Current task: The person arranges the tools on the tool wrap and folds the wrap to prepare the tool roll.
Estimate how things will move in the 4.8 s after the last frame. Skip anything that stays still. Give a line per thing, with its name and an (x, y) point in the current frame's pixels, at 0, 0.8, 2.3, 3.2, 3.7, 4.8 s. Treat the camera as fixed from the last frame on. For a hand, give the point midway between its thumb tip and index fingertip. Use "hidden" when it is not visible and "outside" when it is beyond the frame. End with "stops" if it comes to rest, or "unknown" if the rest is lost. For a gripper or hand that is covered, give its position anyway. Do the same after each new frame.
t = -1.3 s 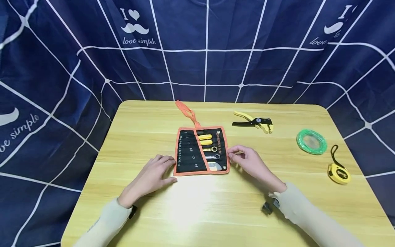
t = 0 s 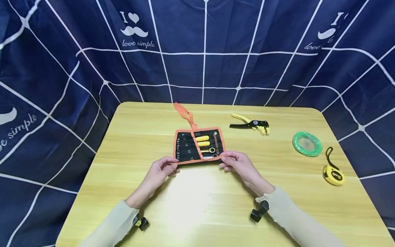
left hand: (182, 165) (184, 159) (182, 158) (181, 150) (181, 146) (189, 143)
right hand: (226, 159) (226, 159) (220, 154) (222, 142) (218, 146) (215, 140)

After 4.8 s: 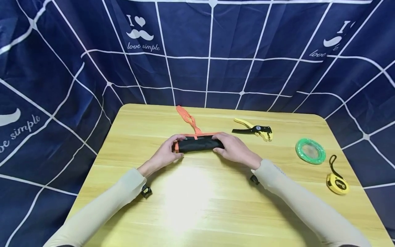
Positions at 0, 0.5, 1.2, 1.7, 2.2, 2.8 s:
black tool wrap with orange trim: (198, 143) (199, 141) (199, 137) (199, 134) (199, 134) (200, 131)
left hand: (191, 147) (189, 141) (188, 137) (187, 134) (187, 130) (182, 130)
right hand: (218, 145) (218, 141) (217, 134) (219, 129) (220, 129) (226, 128)

